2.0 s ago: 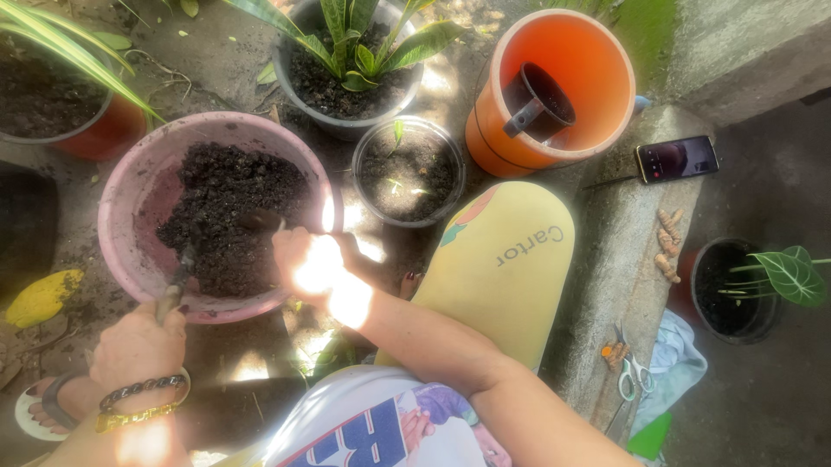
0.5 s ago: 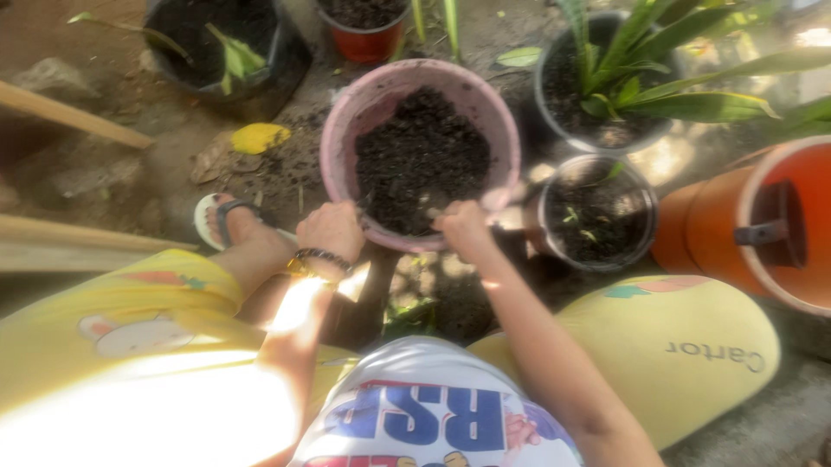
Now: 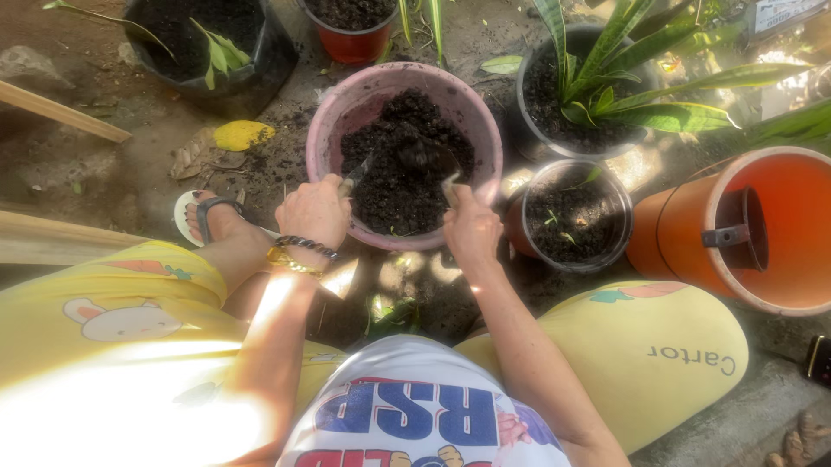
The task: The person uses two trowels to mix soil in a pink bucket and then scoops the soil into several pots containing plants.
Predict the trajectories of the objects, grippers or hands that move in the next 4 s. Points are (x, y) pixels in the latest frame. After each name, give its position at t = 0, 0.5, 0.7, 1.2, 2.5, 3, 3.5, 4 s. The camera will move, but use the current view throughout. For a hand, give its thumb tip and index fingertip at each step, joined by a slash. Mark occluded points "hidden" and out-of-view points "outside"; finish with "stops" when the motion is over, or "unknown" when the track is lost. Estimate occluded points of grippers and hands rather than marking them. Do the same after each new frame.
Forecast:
narrow dark-bladed trowel with wooden handle: (353, 179) (352, 187) (358, 194) (351, 188) (355, 186) (362, 187) (370, 188) (371, 188)
wide rusty trowel with wooden handle: (444, 178) (449, 198) (467, 189) (460, 190) (442, 196) (443, 195) (505, 152) (531, 129)
left hand: (346, 196)/(340, 188) (341, 205)/(338, 197) (350, 207)/(343, 204) (343, 203)/(340, 200) (347, 204)/(343, 197) (353, 201)/(349, 197) (361, 208)/(353, 197) (358, 212)/(352, 194)
right hand: (457, 213)/(454, 193) (450, 214)/(452, 204) (474, 204)/(479, 202) (463, 204)/(470, 198) (449, 209)/(451, 217) (443, 206)/(450, 222) (528, 160)/(503, 153) (544, 147)/(535, 139)

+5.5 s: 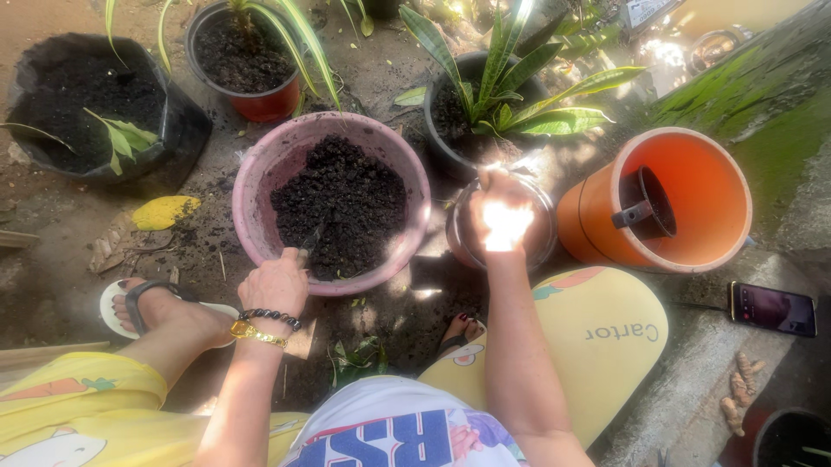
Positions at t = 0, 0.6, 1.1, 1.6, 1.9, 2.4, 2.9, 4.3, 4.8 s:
narrow dark-bladed trowel with wooden handle: (312, 243) (303, 247) (284, 243) (297, 247) (307, 236) (276, 248) (283, 242) (301, 229) (295, 203)
wide rusty trowel with wooden handle: (486, 169) (468, 163) (400, 234) (368, 229) (372, 218) (378, 226) (361, 243) (362, 243) (363, 218)
left hand: (305, 268)/(295, 259) (296, 270)/(292, 260) (280, 262)/(273, 254) (296, 266)/(290, 263) (303, 260)/(295, 255) (279, 261)/(271, 257) (276, 262)/(271, 252) (289, 254)/(290, 241) (283, 237)/(276, 225)
right hand: (484, 193)/(485, 184) (470, 182)/(471, 171) (404, 241)/(417, 242) (367, 242)/(377, 230) (371, 235)/(371, 221) (373, 277)/(392, 251) (362, 269)/(362, 262) (364, 254)/(365, 250) (377, 252)/(374, 231)

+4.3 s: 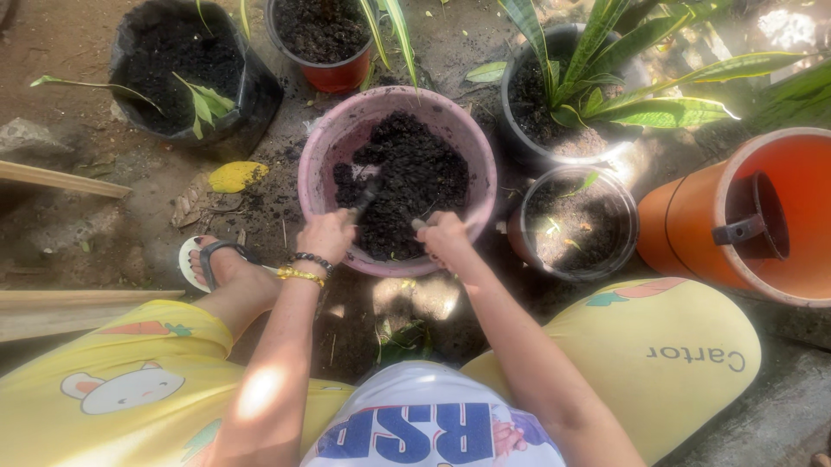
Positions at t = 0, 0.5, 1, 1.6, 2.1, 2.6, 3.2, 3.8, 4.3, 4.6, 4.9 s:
narrow dark-bladed trowel with wooden handle: (361, 204) (360, 177) (345, 192) (351, 195) (339, 191) (366, 224) (384, 227) (385, 230) (386, 233) (394, 245) (387, 244)
wide rusty trowel with wooden handle: (418, 223) (423, 199) (417, 194) (427, 201) (443, 191) (434, 208) (445, 216) stops
left hand: (348, 227)/(349, 214) (345, 211)/(340, 198) (333, 221)/(331, 219) (342, 222)/(337, 217) (332, 224)/(328, 200) (360, 259)/(361, 240) (388, 259)/(384, 245) (413, 269)/(408, 267) (413, 280)/(407, 276) (424, 282)/(421, 280) (417, 283)/(410, 281)
right hand: (419, 234)/(420, 231) (434, 234)/(432, 212) (427, 234)/(425, 214) (432, 232)/(432, 215) (442, 221)/(452, 197) (432, 236)/(442, 220) (440, 235)/(450, 223) (460, 203)/(475, 191) (580, 160)/(597, 146) (570, 148)/(574, 147) (568, 148)/(578, 133)

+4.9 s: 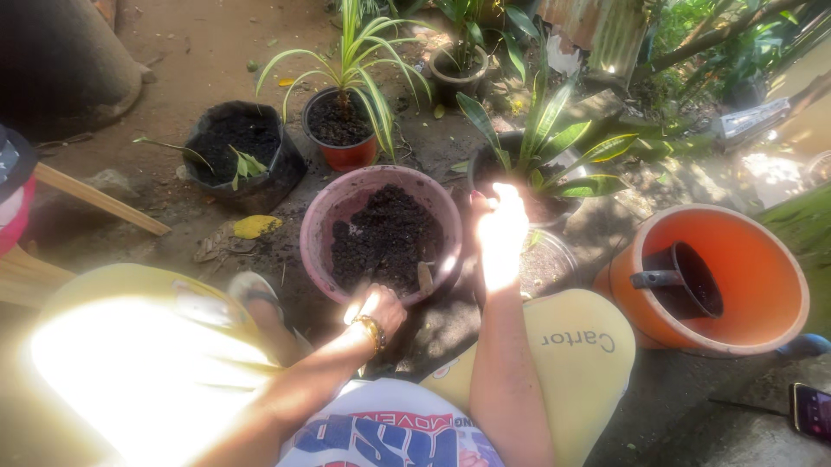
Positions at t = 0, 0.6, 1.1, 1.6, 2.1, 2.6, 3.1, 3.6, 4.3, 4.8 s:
narrow dark-bladed trowel with wooden handle: (364, 283) (367, 263) (368, 280) (359, 274) (359, 274) (359, 274) (359, 274) (359, 274) (350, 259) (348, 261)
wide rusty trowel with wooden handle: (423, 269) (423, 269) (423, 269) (423, 269) (423, 269) (423, 269) (423, 269) (423, 269) (420, 259) (398, 265)
left hand: (385, 318)/(379, 316) (387, 335)/(386, 331) (381, 318)/(385, 317) (322, 234)/(315, 226) (350, 240)/(342, 228) (353, 233)/(348, 235) (348, 239)/(343, 230) (356, 269)/(347, 259) (344, 275)/(341, 275) (342, 276)/(341, 277)
right hand: (489, 196)/(497, 187) (485, 203)/(498, 194) (579, 230)/(586, 217) (620, 246)/(625, 244) (601, 232)/(605, 230) (606, 222)/(608, 213) (602, 211)/(606, 205) (509, 219)/(517, 215) (418, 261)/(427, 271) (395, 260)/(405, 276)

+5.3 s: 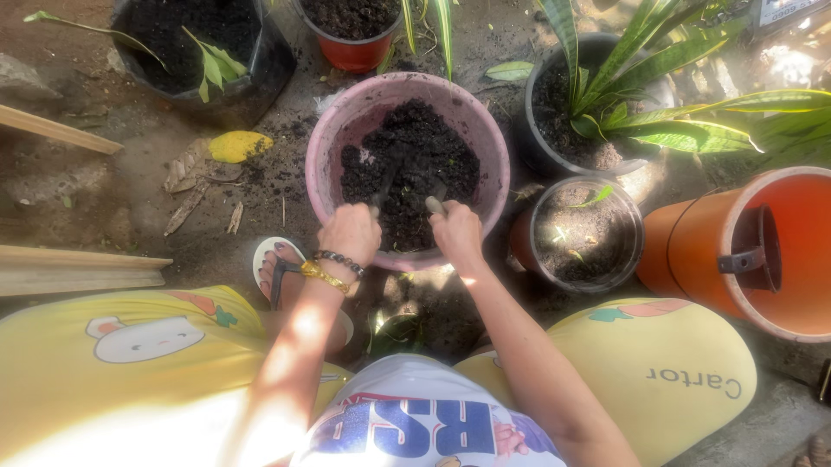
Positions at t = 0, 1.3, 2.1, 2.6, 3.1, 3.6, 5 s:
narrow dark-bladed trowel with wooden handle: (379, 197) (399, 190) (402, 199) (404, 204) (403, 211) (402, 210) (395, 206)
wide rusty trowel with wooden handle: (432, 204) (517, 189) outside (721, 117) (676, 92) (677, 81) outside
left hand: (374, 221)/(369, 226) (395, 204)/(385, 206) (395, 219)/(386, 218) (397, 229)/(388, 220) (396, 234)/(386, 220) (395, 237)/(386, 222) (386, 229)/(378, 224)
right hand: (435, 212)/(439, 210) (527, 205)/(522, 211) outside (746, 125)/(752, 136) (706, 110)/(696, 98) (695, 103)/(699, 76) outside

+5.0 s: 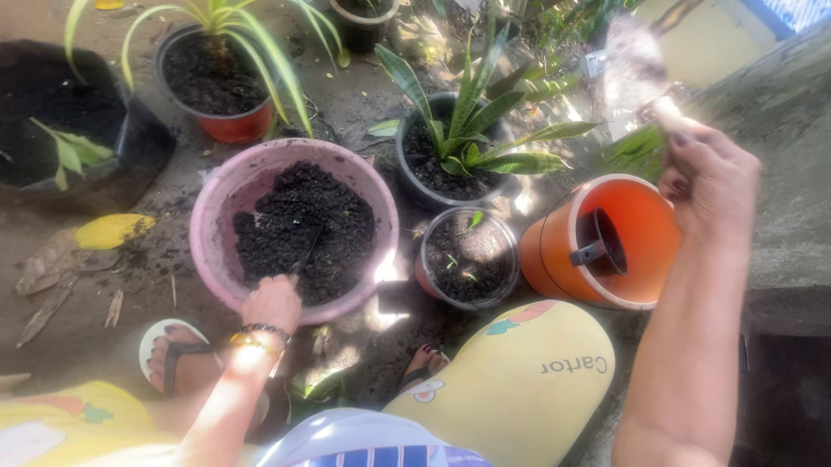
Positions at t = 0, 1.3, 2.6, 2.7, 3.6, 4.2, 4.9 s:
narrow dark-bladed trowel with wooden handle: (300, 266) (292, 262) (311, 267) (314, 264) stops
wide rusty trowel with wooden handle: (653, 96) (331, 247) (369, 220) (374, 210) (425, 148) (433, 131) (432, 134)
left hand: (292, 291)/(284, 288) (289, 285)/(284, 284) (311, 290)/(299, 285) (311, 290)/(299, 288) (334, 311)/(308, 287) (322, 296)/(305, 283) (313, 297)/(305, 281)
right hand: (679, 141)/(676, 125) (329, 262)/(341, 255) (374, 246)/(383, 241) (375, 238)/(376, 229) (420, 165)/(427, 168) (433, 131)/(419, 143) (434, 142)/(428, 145)

